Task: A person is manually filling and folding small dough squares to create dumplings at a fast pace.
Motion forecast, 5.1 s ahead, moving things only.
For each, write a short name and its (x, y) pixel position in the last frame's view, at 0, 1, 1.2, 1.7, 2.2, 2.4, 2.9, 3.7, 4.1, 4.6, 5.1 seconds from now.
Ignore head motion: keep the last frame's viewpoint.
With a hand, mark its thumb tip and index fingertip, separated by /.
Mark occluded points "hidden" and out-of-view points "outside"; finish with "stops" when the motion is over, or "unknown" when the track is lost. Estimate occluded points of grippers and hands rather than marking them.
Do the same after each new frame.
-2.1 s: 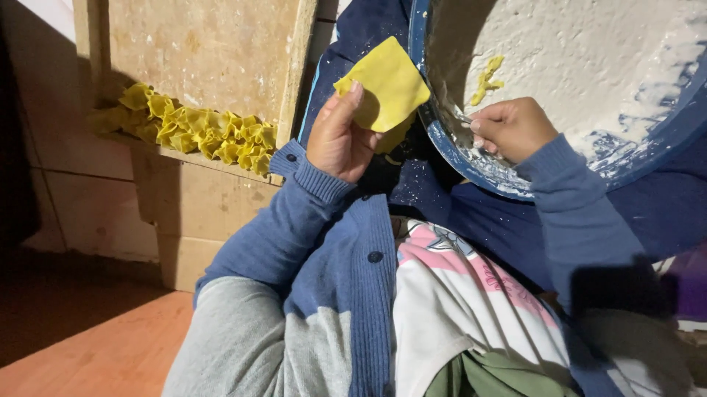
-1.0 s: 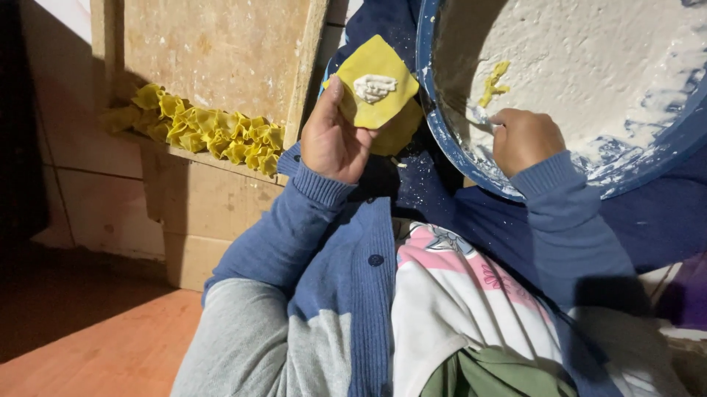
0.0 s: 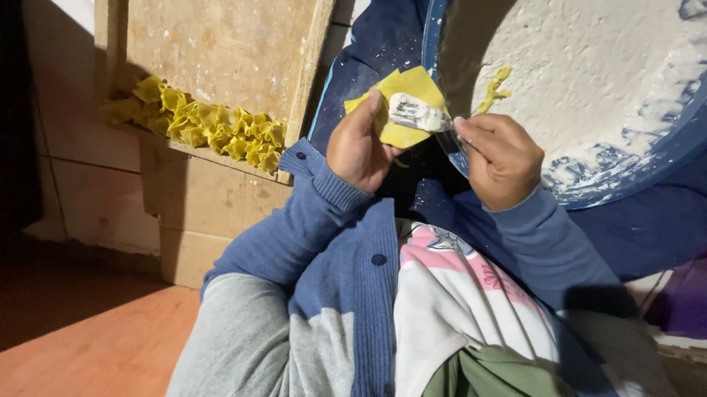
metal fork: (440, 122) (463, 151) (498, 139) (475, 161) (495, 140) (507, 124) (488, 125) (476, 130) (513, 99) (516, 94) (522, 94)
yellow dough square: (410, 108) (424, 156) (449, 136) (444, 146) (445, 140) (450, 139) (459, 133) (426, 132) (279, 102) (141, 91) hidden
left hand: (378, 93)/(399, 97) (417, 107)/(443, 101) (419, 127)/(441, 114) (441, 147)/(439, 131) (440, 143)/(442, 127) (437, 141)/(441, 125) (446, 139)/(447, 117) (416, 144)/(430, 112) (281, 110)/(271, 95) (137, 100)/(117, 107) (134, 85)/(132, 96)
right hand: (467, 126)/(457, 122) (437, 141)/(441, 127) (454, 143)/(457, 133) (439, 153)/(451, 141) (472, 127)/(470, 122) (481, 135)/(481, 131) (456, 145)/(477, 129) (458, 131)/(471, 120) (487, 114)/(487, 102) (493, 109)/(492, 98) (498, 109)/(494, 100)

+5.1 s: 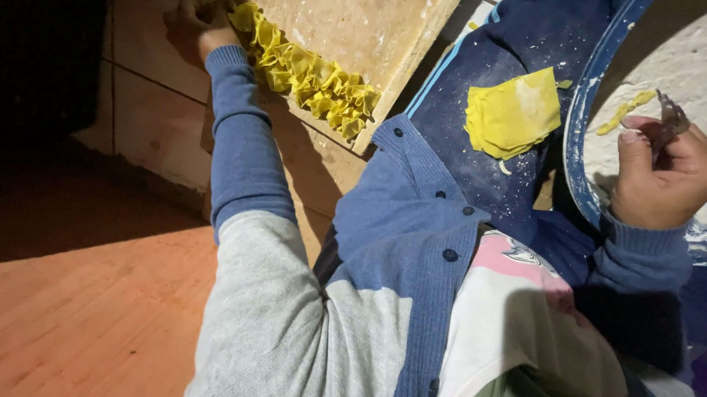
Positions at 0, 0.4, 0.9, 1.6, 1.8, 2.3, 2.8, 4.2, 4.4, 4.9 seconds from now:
metal fork: (668, 124) (663, 120) (618, 141) (580, 157) (585, 146) (646, 130) (643, 143) (620, 139) (629, 139) (639, 141)
yellow dough square: (517, 108) (517, 108) (511, 109) (495, 102) (515, 106) (544, 155) (554, 152) (546, 156) (551, 155) (554, 147)
left hand: (211, 2)/(207, 14) outside (512, 141)/(503, 137) (489, 88)/(489, 91) (513, 71)/(520, 92) (547, 123)/(561, 122) (575, 142)/(572, 131) (559, 130)/(555, 148) (572, 134)/(569, 149) (567, 142)/(561, 150)
right hand: (629, 131)/(628, 121) (639, 133)/(645, 120) (643, 159)/(636, 155) (596, 164)/(586, 164) (602, 168)/(593, 159) (605, 147)/(614, 132) (610, 153)/(604, 152) (566, 154)/(580, 140) (581, 151)/(588, 142) (597, 147)/(594, 148)

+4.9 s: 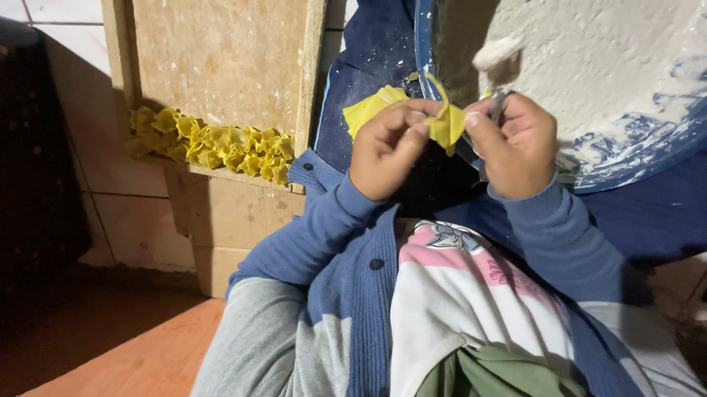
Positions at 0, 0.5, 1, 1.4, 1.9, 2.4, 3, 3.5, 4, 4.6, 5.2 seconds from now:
metal fork: (499, 94) (492, 91) (482, 72) (488, 60) (426, 116) (501, 83) (484, 77) (461, 126) (490, 146) (486, 146) (524, 129)
yellow dough square: (445, 124) (443, 118) (349, 94) (362, 92) (404, 98) (359, 79) (372, 80) (434, 149) (430, 113) (442, 129) (451, 119)
left hand: (426, 122)/(428, 129) (437, 135)/(436, 91) (318, 85)/(339, 78) (325, 79)/(345, 71) (367, 78)/(394, 72) (308, 69)/(348, 55) (329, 66)/(368, 55) (428, 95)/(440, 105) (409, 51)/(437, 78) (457, 80)/(477, 124) (441, 116)/(457, 101)
right hand: (469, 112)/(469, 114) (448, 116)/(461, 106) (449, 103)/(462, 93) (479, 87)/(469, 90) (446, 127)/(439, 108) (526, 96)/(519, 84) (508, 78)/(501, 75) (487, 116)/(480, 107) (455, 142)/(461, 112) (452, 129)/(461, 110) (462, 119)/(476, 110)

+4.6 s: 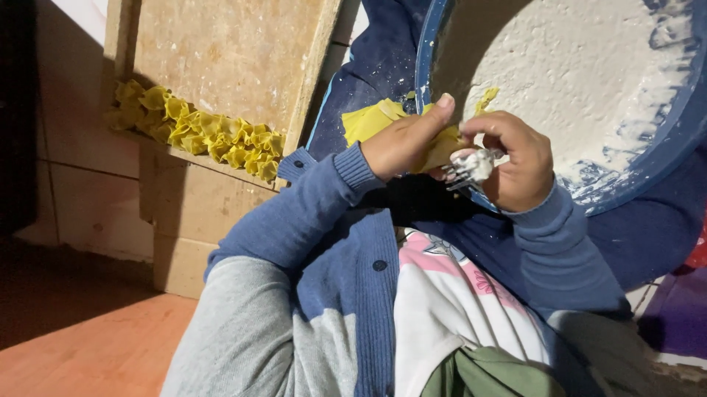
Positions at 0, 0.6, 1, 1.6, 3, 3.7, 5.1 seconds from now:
metal fork: (477, 165) (509, 156) (487, 167) (523, 117) (525, 111) (502, 108) (473, 148)
yellow dough square: (440, 146) (446, 140) (452, 148) (451, 137) (295, 114) hidden (279, 121)
yellow dough square: hidden hidden hidden hidden (375, 133) (375, 133) (366, 117)
left hand: (462, 102)/(468, 148) (437, 136)/(451, 126) (451, 141)/(448, 129) (438, 136)/(441, 127) (301, 109)/(291, 111) (308, 111)/(312, 109) (332, 101)/(347, 97)
right hand: (450, 145)/(458, 131) (457, 140)/(470, 134) (460, 169)/(463, 137) (485, 133)/(487, 129) (487, 122)/(488, 110) (494, 125)/(491, 120) (484, 152)/(478, 150)

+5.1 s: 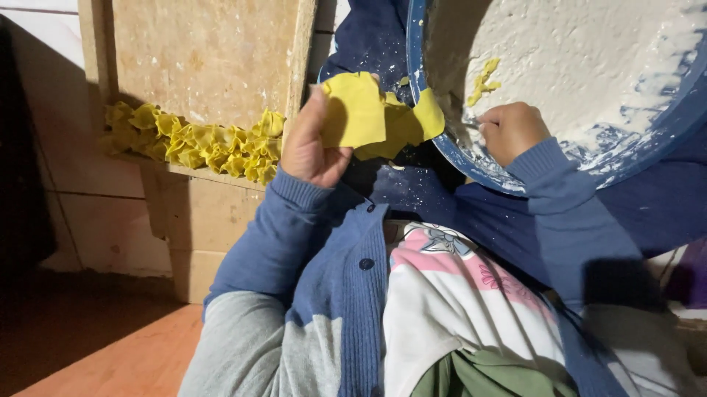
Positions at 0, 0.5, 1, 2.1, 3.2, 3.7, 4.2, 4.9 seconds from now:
metal fork: (473, 121) (464, 98) (427, 111) (486, 123) (499, 108) (482, 109) (502, 96) (490, 92)
yellow dough square: (352, 109) (386, 96) (384, 93) (430, 128) (443, 132) (439, 121) (352, 96) (199, 77)
left hand: (313, 99)/(330, 92) (371, 88)/(386, 61) (346, 74)/(384, 69) (419, 123)/(438, 107) (434, 129)/(432, 113) (435, 135)/(437, 117) (345, 119)/(333, 102) (224, 88)/(224, 83)
right hand: (485, 125)/(479, 123) (478, 120)/(477, 104) (451, 128)/(448, 117) (433, 136)/(440, 121) (462, 122)/(463, 114) (451, 118)/(457, 113) (466, 110)/(469, 90) (463, 111)/(461, 96)

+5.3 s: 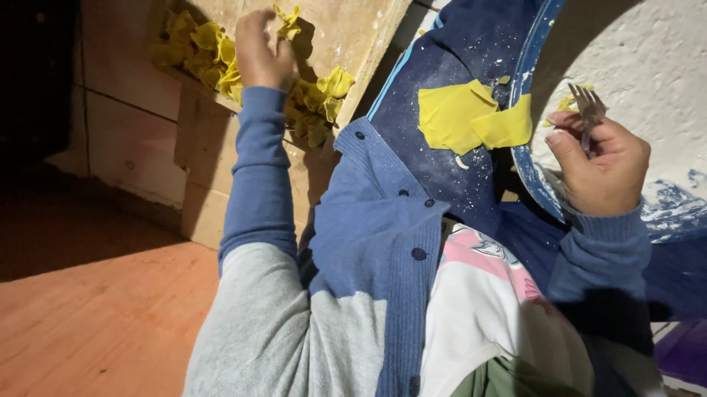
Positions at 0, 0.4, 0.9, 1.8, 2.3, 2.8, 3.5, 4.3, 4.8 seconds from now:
metal fork: (588, 117) (589, 115) (589, 117) (575, 117) (575, 117) (572, 128) (552, 131) (520, 149) (520, 140)
yellow dough square: (287, 23) (291, 14) (317, 68) (316, 73) stops
yellow dough square: (451, 115) (451, 115) (451, 115) (461, 116) (437, 99) (458, 108) (452, 100) stops
left hand: (281, 41)/(275, 14) (286, 21)/(285, 17) (314, 66)/(308, 75) (474, 81)/(472, 79) (436, 76)/(430, 90) (458, 89)/(481, 70) (451, 71)/(477, 60) stops
right hand: (551, 131)/(557, 117) (552, 130)/(556, 115) (554, 130)/(557, 117) (574, 139)/(585, 120) (575, 141)/(584, 123) (585, 162)/(580, 140) (572, 142)/(557, 134) (533, 159)/(528, 155) (530, 151)/(523, 146)

